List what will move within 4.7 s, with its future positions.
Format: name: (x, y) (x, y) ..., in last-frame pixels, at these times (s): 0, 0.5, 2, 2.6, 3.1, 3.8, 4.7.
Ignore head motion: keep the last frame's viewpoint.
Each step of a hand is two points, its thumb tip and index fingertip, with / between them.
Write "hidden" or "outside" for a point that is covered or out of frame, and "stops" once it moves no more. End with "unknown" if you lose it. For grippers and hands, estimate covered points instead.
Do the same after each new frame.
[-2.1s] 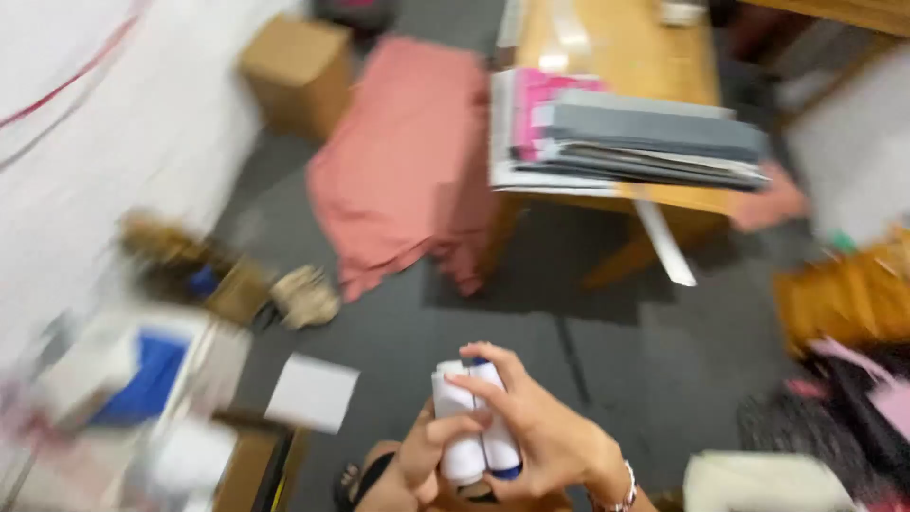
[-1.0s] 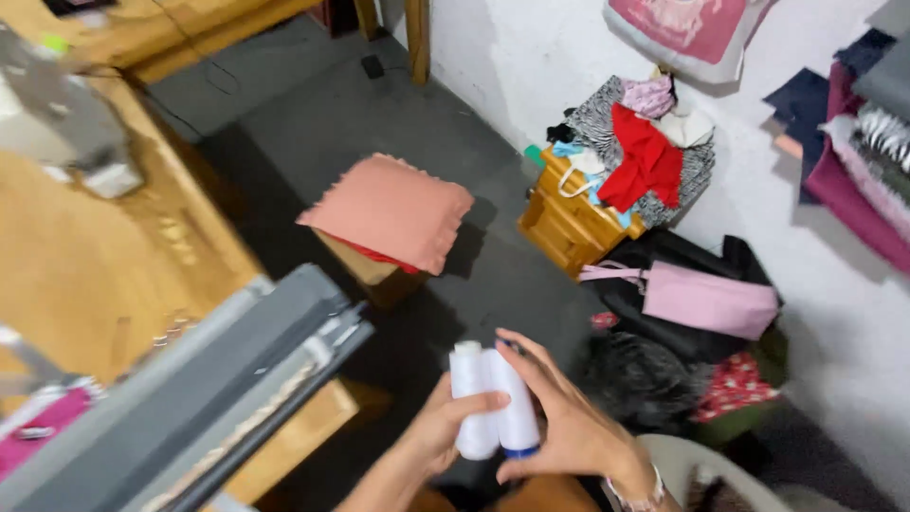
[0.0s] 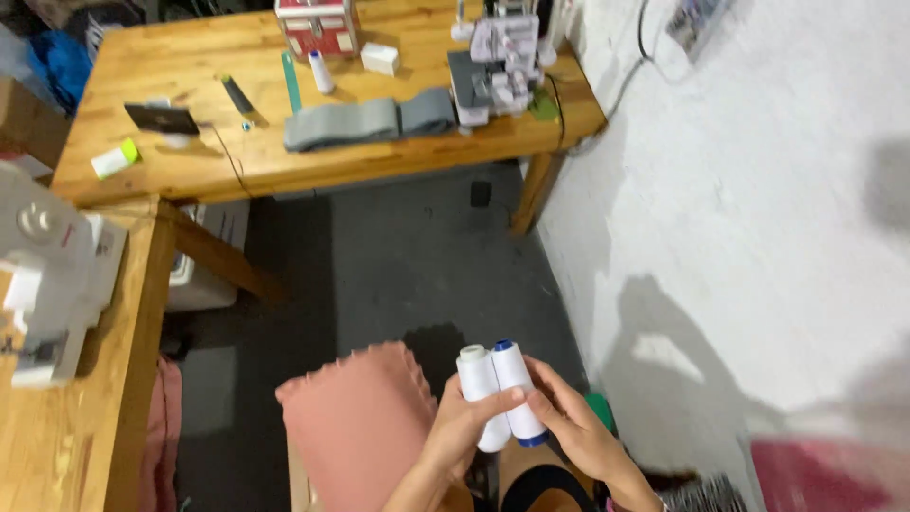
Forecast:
white thread cone with white core: (482, 397) (456, 192) (314, 56) stops
white thread cone with blue core: (518, 393) (469, 165) (332, 55) stops
left hand: (524, 389)/(514, 376) (457, 163)/(453, 170) (297, 42)/(290, 17) (358, 128)/(343, 102) (356, 119)/(341, 100) (359, 135)/(339, 99) (332, 89)/(309, 89)
right hand: (530, 387)/(513, 355) (462, 155)/(455, 152) (333, 51)/(336, 36) (356, 106)/(347, 97) (350, 104)/(338, 88) (353, 110)/(340, 96) (379, 60)/(384, 64)

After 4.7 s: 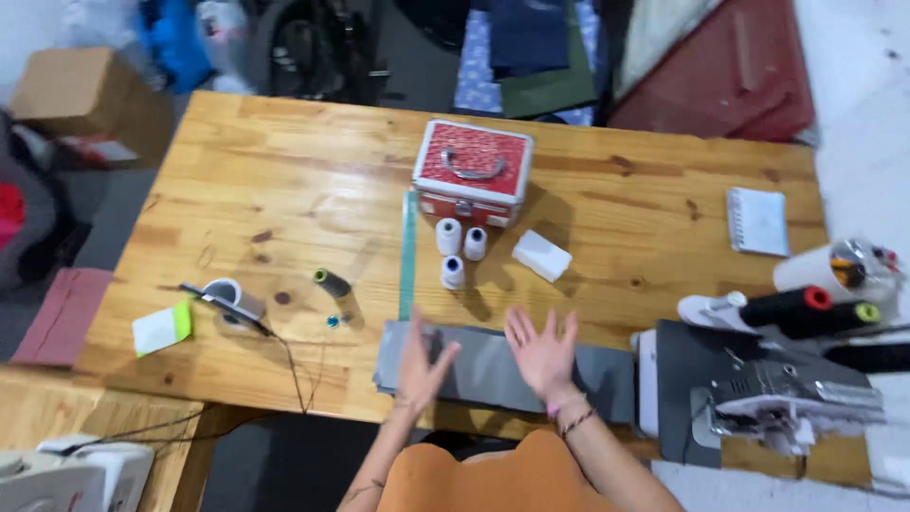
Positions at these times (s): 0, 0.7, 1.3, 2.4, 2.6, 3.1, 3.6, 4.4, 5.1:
white thread cone with white core: (448, 236) (469, 239) (651, 197) (658, 185) (658, 185) (658, 185) (658, 185) hidden hidden
white thread cone with blue core: (475, 243) (482, 253) (647, 216) (657, 215) stops
white thread cone with blue core: (452, 272) (461, 257) (635, 201) stops
small white box: (542, 255) (542, 255) (542, 255) (554, 269) (540, 292) (507, 302) stops
gray thread cone with yellow core: (333, 283) (333, 283) (333, 283) (333, 283) (333, 283) (333, 283) (332, 268) (271, 448) outside
blue and silver bobbins: (337, 320) (337, 320) (337, 320) (337, 320) (337, 320) (337, 320) (337, 320) (355, 310) outside
left hand: (466, 347)/(433, 315) (491, 269)/(471, 226) (648, 230)/(662, 181) (540, 280)/(568, 260) (528, 304)/(554, 281) (439, 333)/(433, 311) (344, 272)/(327, 264) (251, 439)/(271, 428) outside
right hand: (551, 315)/(553, 296) (467, 281)/(480, 234) (615, 211)/(648, 191) (586, 320)/(589, 309) (572, 327)/(575, 313) (473, 325)/(467, 319) (412, 346)/(404, 344) (350, 315)/(343, 309) outside

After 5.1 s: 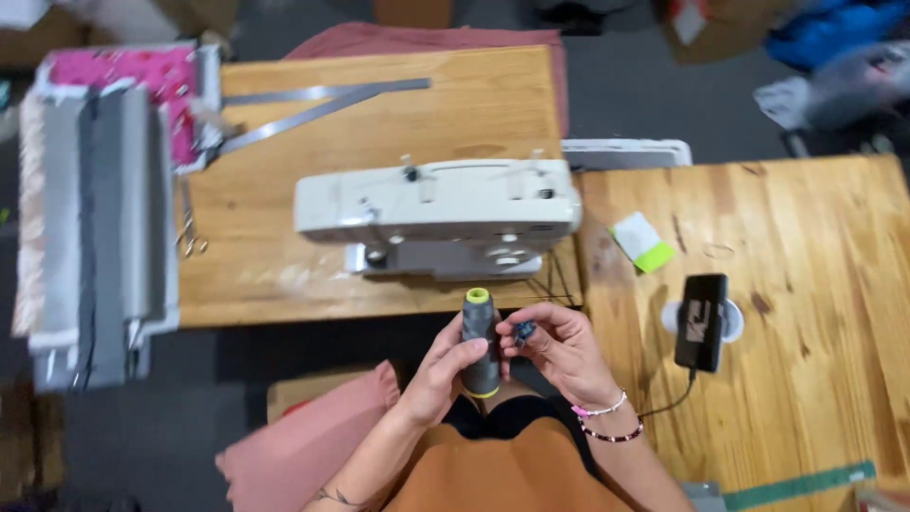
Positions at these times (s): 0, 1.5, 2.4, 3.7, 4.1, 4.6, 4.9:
gray thread cone with yellow core: (479, 343) (432, 331) (628, 338) (243, 265) (257, 259) stops
blue and silver bobbins: (523, 331) (452, 316) (650, 364) (299, 258) stops
left hand: (486, 341)/(501, 323) (451, 342)/(443, 315) (630, 353)/(649, 333) (254, 270)/(243, 249) (245, 264)/(200, 233) (386, 191)/(372, 163) (418, 171)/(410, 155)
right hand: (532, 332)/(516, 318) (456, 314)/(442, 306) (651, 367)/(650, 356) (300, 258)/(291, 254) (281, 262)/(267, 251) (406, 142)/(385, 135) (427, 146)/(392, 140)

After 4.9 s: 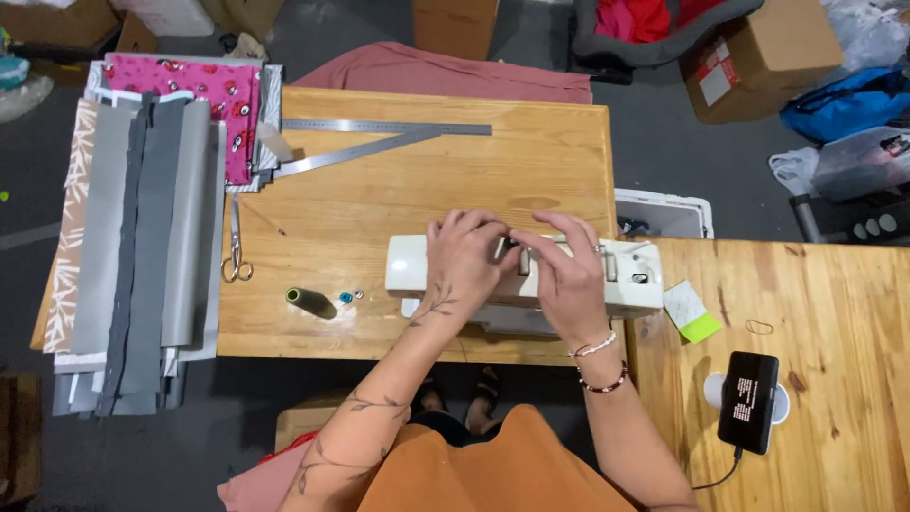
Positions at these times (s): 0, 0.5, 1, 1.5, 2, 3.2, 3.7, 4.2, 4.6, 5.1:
small black thread bobbin: (508, 242) (516, 234) (511, 243) (424, 237) (434, 258) (459, 266) (457, 267) (455, 270) (457, 269) (470, 279)
left hand: (516, 252)/(510, 235) (525, 241)/(519, 223) (519, 254)/(523, 225) (433, 260)/(418, 226) (438, 281)/(431, 249) (456, 283)/(463, 259) (451, 278)/(463, 260) (448, 283)/(461, 266) (452, 283)/(462, 264) (464, 294)/(474, 274)
right hand: (548, 241)/(515, 233) (519, 253)/(540, 199) (520, 261)/(527, 220) (447, 293)/(435, 298) (441, 257)/(447, 273) (473, 290)/(480, 305) (470, 291)/(467, 311) (470, 287)/(470, 308) (470, 289)/(471, 314) (478, 271)/(485, 295)

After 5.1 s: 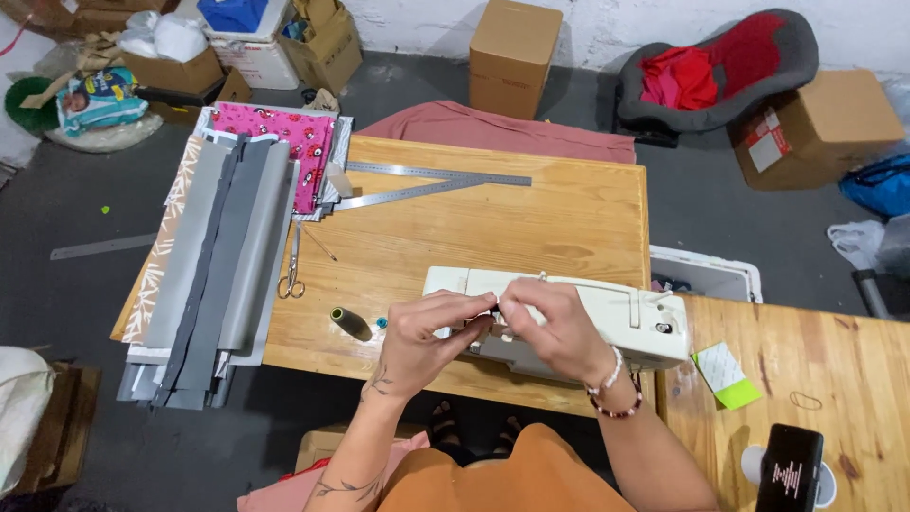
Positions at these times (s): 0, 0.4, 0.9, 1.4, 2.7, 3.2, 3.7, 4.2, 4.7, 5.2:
small black thread bobbin: (495, 309) (492, 307) (500, 318) (509, 328) (499, 313) (501, 313) (495, 311) (492, 305) (502, 320) (505, 319)
left hand: (487, 320)/(497, 301) (483, 317)/(493, 297) (491, 327)/(500, 305) (500, 337)/(510, 315) (488, 318)/(502, 302) (489, 319)/(501, 305) (488, 320)/(499, 307) (485, 316)/(495, 303) (491, 325)/(503, 314) (495, 327)/(505, 314)
right hand: (502, 301)/(507, 325) (497, 311)/(505, 338) (505, 307)/(504, 327) (508, 299)/(518, 323) (505, 291)/(510, 311) (499, 292)/(504, 318) (495, 311)/(497, 332) (499, 322)/(508, 347) (508, 311)/(508, 330) (508, 302)/(513, 321)

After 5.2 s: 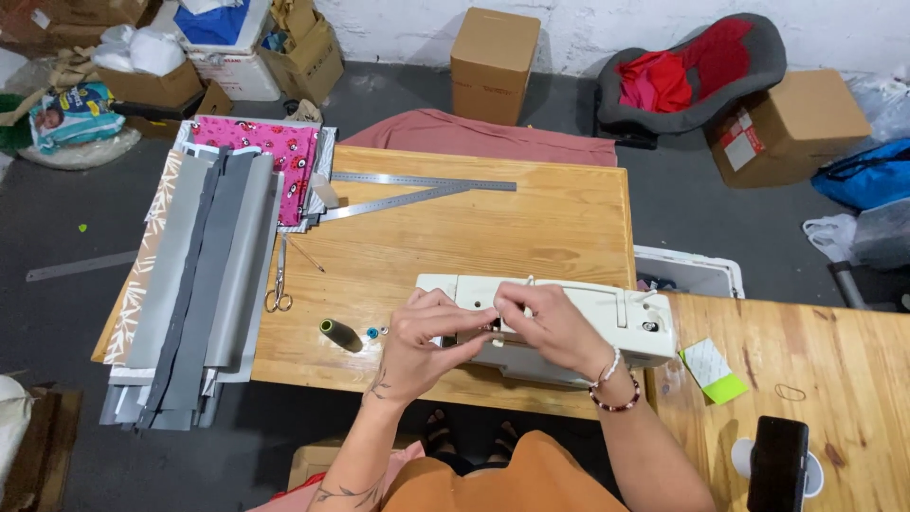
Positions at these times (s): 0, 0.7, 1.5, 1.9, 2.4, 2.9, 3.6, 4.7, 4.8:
small black thread bobbin: (495, 323) (497, 325) (489, 314) (491, 311) (488, 314) (486, 345) (450, 339) outside outside
left hand: (486, 331)/(494, 317) (486, 333)/(497, 319) (481, 322)/(490, 308) (482, 320)/(491, 306) (479, 322)/(488, 307) (481, 356)/(482, 336) (448, 348)/(448, 328) outside outside
right hand: (497, 306)/(503, 325) (501, 305)/(507, 326) (499, 320)/(489, 339) (501, 323)/(505, 351) (498, 330)/(488, 354) (492, 321)/(498, 350) (459, 346)/(468, 376) outside outside

